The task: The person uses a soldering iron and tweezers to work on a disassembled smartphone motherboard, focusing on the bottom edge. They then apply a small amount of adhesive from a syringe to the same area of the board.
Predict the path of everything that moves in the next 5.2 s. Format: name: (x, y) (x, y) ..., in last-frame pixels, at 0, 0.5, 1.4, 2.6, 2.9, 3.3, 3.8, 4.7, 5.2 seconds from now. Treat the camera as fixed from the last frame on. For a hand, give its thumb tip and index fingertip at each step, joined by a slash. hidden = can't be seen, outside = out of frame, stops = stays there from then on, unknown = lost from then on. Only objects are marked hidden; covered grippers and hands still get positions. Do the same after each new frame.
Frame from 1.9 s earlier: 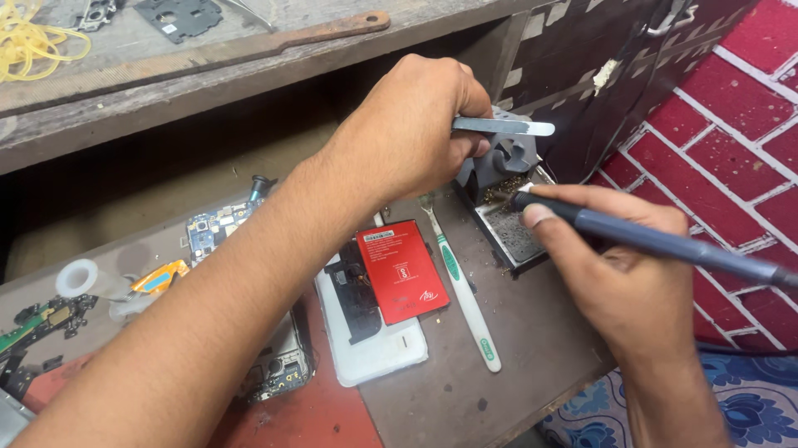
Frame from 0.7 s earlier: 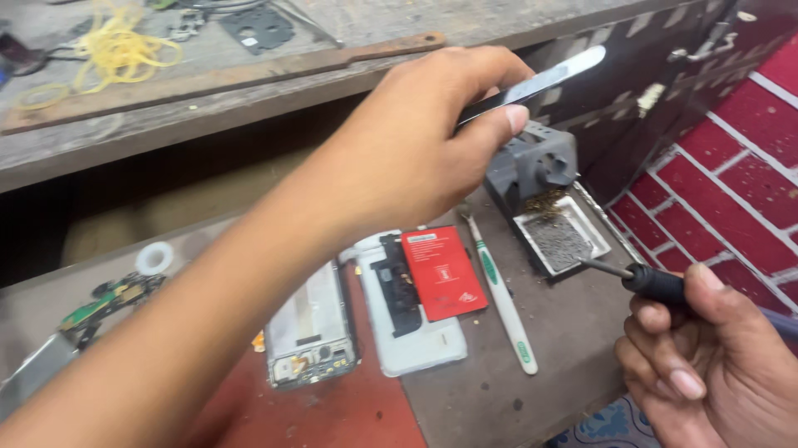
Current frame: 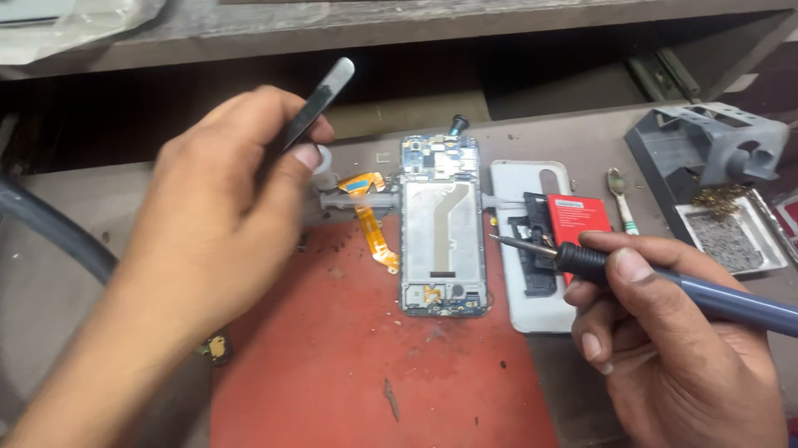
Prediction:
blue and black soldering iron: (661, 285) (597, 283) (611, 272) (607, 276) (607, 278) (608, 278) (609, 278) (612, 283) (612, 315)
black metal tweezers: (295, 127) (253, 163) (377, 220) (380, 220) (379, 223) (379, 222) (374, 215) (274, 177) (311, 190)
white solder wire spool: (320, 164) (269, 180) (411, 219) (409, 221) (410, 223) (411, 222) (402, 212) (279, 171) (279, 171)
left hand: (306, 158)/(310, 142) (268, 188)/(257, 160) (405, 246)/(407, 191) (402, 246)/(404, 195) (404, 249)/(406, 196) (403, 248)/(405, 196) (393, 238)/(396, 187) (281, 196)/(261, 109) (345, 237)/(351, 209)
right hand: (640, 267)/(600, 243) (558, 268)/(528, 247) (570, 263)/(553, 260) (563, 264)/(547, 264) (562, 266)/(546, 265) (559, 266)/(545, 264) (562, 265)/(546, 262) (561, 269)/(546, 261) (554, 307)/(549, 270)

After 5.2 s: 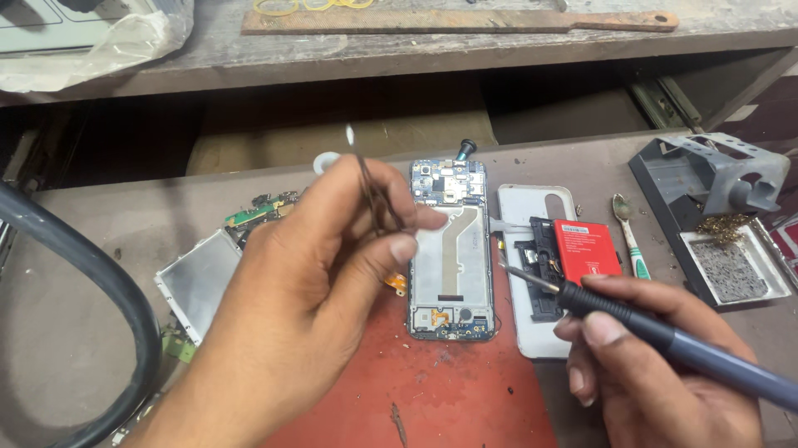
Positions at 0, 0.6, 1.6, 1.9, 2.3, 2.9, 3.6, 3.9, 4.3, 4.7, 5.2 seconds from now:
blue and black soldering iron: (667, 340) (628, 383) (615, 393) (611, 393) (603, 402) (602, 402) (584, 409) stops
black metal tweezers: (370, 193) (416, 261) (410, 261) (410, 262) (407, 262) (406, 265) stops
left hand: (402, 243)/(409, 214) (427, 300)/(428, 283) (430, 300)/(421, 294) (429, 302)/(422, 293) (428, 299)/(423, 291) (425, 302)/(421, 296) (424, 304)/(421, 296) (423, 305)/(417, 300) (424, 303)/(418, 301) stops
right hand: (604, 327)/(597, 287) (549, 358)/(562, 332) (534, 373)/(548, 343) (530, 374)/(544, 344) (526, 378)/(541, 348) (526, 378)/(540, 348) (509, 383)/(516, 350) stops

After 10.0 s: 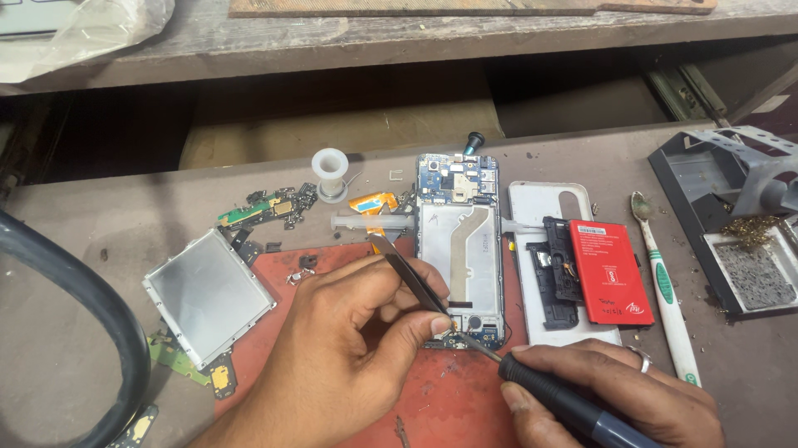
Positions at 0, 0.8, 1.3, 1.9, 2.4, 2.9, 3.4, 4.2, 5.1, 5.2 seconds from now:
left hand: (433, 322)/(426, 316) (430, 322)/(427, 316) (433, 321)/(430, 315) (434, 323)/(425, 321) (432, 325)/(426, 322) (434, 323)/(424, 315) (432, 324)/(419, 328) (434, 327)/(414, 332) (432, 329)/(420, 326) (432, 328)/(423, 326)

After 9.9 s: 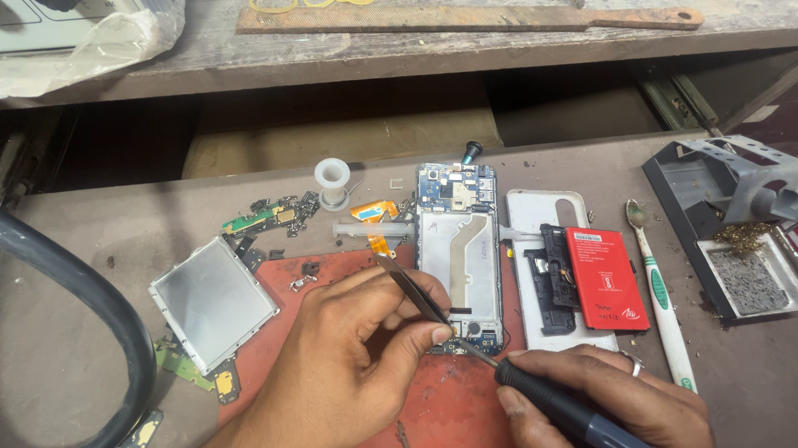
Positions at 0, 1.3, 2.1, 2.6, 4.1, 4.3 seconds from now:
blue and black soldering iron: (590, 428) (650, 411) outside outside outside outside
black metal tweezers: (414, 292) (401, 296) (592, 252) hidden (568, 318) (568, 318)
left hand: (434, 335)/(434, 326) (422, 356)/(429, 321) (598, 326)/(582, 221) (671, 303)/(653, 275) (777, 180)/outside (773, 176)/outside
right hand: (510, 398)/(527, 363) (567, 372)/(572, 342) outside outside outside outside

